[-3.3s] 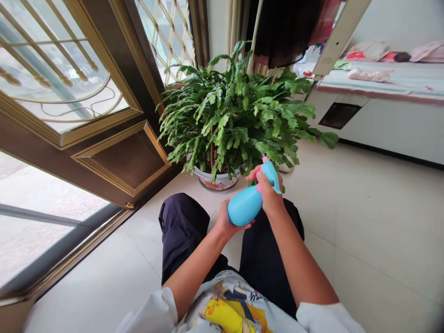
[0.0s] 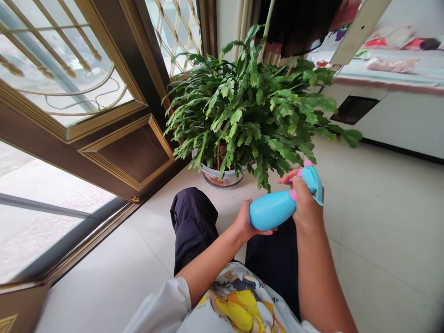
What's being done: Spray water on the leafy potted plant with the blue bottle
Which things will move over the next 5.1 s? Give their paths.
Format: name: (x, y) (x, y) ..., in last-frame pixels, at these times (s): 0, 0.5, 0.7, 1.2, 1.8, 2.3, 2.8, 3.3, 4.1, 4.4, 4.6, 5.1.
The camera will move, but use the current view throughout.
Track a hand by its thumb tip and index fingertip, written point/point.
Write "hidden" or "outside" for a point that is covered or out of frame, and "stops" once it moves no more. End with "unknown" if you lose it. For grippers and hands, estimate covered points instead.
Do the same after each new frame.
blue spray bottle: (280, 205) (274, 205) (263, 207) (239, 212) (246, 213) (243, 217) (236, 221) (234, 221) (235, 219) (233, 218) (233, 219) (237, 218)
left hand: (252, 199)/(268, 207) (248, 198)/(263, 205) (244, 203)/(259, 209) (229, 211)/(243, 213) (234, 210)/(249, 214) (235, 216)/(249, 222) (231, 220)/(244, 223) (227, 221)/(240, 225) (226, 219)/(238, 223) (224, 219)/(238, 223) (225, 218)/(239, 224) (228, 219)/(243, 226)

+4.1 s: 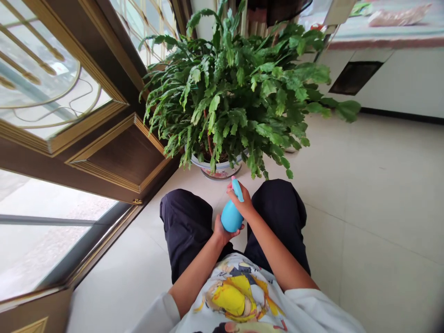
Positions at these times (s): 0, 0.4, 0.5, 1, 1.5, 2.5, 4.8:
blue spray bottle: (232, 211) (231, 210) (232, 211) (235, 210) (238, 212) (239, 214) (257, 220)
left hand: (225, 211)/(238, 214) (223, 212)/(238, 214) (224, 211)/(239, 214) (227, 211)/(242, 216) (228, 214)/(245, 219) (229, 215)/(243, 219) (243, 217)/(254, 224)
right hand: (229, 189)/(229, 190) (226, 188)/(225, 189) (228, 187)/(227, 189) (233, 186)/(233, 189) (231, 190)/(233, 188) (235, 191)/(235, 192) (262, 195)/(260, 199)

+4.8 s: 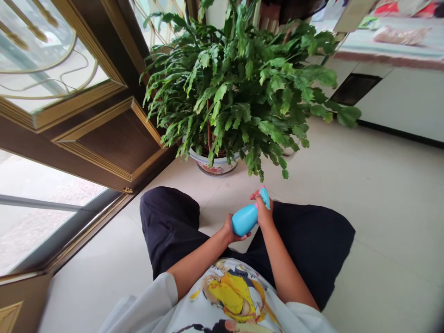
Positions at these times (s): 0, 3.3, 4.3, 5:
blue spray bottle: (248, 216) (233, 202) (232, 195) (231, 190)
left hand: (234, 213)/(245, 221) (221, 205)/(234, 209) unknown
right hand: (255, 192)/(253, 196) (231, 177)/(231, 176) (231, 171)/(232, 172) (228, 168)/(229, 170)

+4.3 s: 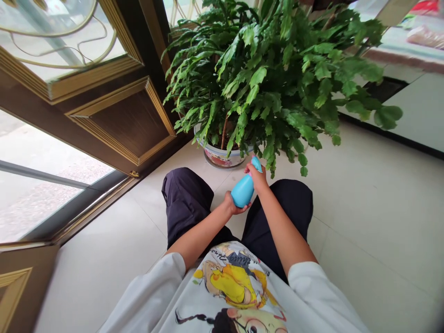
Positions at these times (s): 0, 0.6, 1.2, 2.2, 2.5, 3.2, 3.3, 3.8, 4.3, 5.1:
blue spray bottle: (245, 188) (242, 184) (241, 184) (241, 184) (241, 183) (244, 182) (244, 183) (242, 182) (242, 183) (243, 197)
right hand: (247, 164)/(246, 165) (243, 161)/(243, 163) (242, 161)/(241, 161) (241, 161)/(241, 162) (242, 160)/(242, 161) (247, 158)/(247, 158) (246, 158)/(245, 158) (244, 159)/(245, 162) (244, 159)/(243, 162) (246, 176)/(246, 178)

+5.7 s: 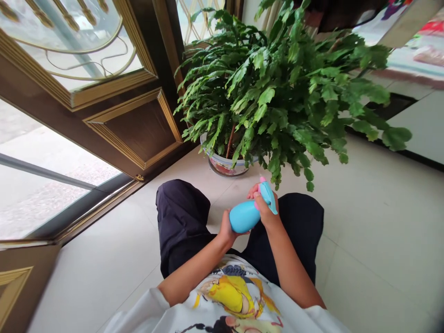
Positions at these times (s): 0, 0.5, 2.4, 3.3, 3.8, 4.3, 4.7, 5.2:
blue spray bottle: (249, 211) (245, 205) (250, 207) (246, 189) (244, 185) (243, 187) (243, 188) (243, 192)
left hand: (230, 208)/(243, 211) (227, 203)/(241, 205) (245, 153)/(240, 154) (245, 157)/(242, 154) stops
right hand: (255, 191)/(252, 194) (246, 181)/(245, 184) (250, 179)/(249, 182) (245, 164)/(245, 167) (244, 158)/(244, 161) unknown

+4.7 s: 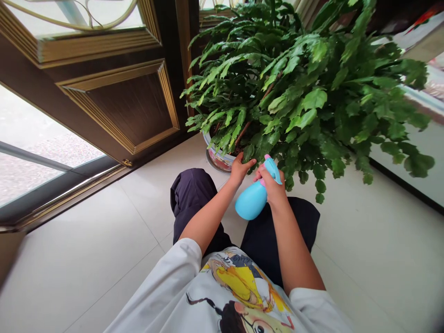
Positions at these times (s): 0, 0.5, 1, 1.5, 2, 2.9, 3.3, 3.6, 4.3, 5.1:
blue spray bottle: (255, 194) (255, 198) (253, 199) (251, 199) (251, 198) (251, 198) (250, 197) (252, 195) (269, 200) (262, 224)
left hand: (258, 159)/(252, 156) (259, 159)/(252, 158) (256, 159)/(251, 157) (257, 159)/(251, 158) (255, 159)/(251, 157) (256, 158)/(251, 158) (256, 158)/(251, 159) (256, 159)/(251, 158) (257, 159)/(251, 157) (239, 155)/(241, 158)
right hand: (258, 168)/(256, 170) (251, 171)/(251, 176) (249, 172)/(248, 177) (248, 173)/(247, 178) (248, 172)/(246, 177) (248, 171)/(246, 176) (248, 170)/(246, 177) (253, 168)/(251, 176) (272, 175)/(267, 176) (259, 199)/(258, 202)

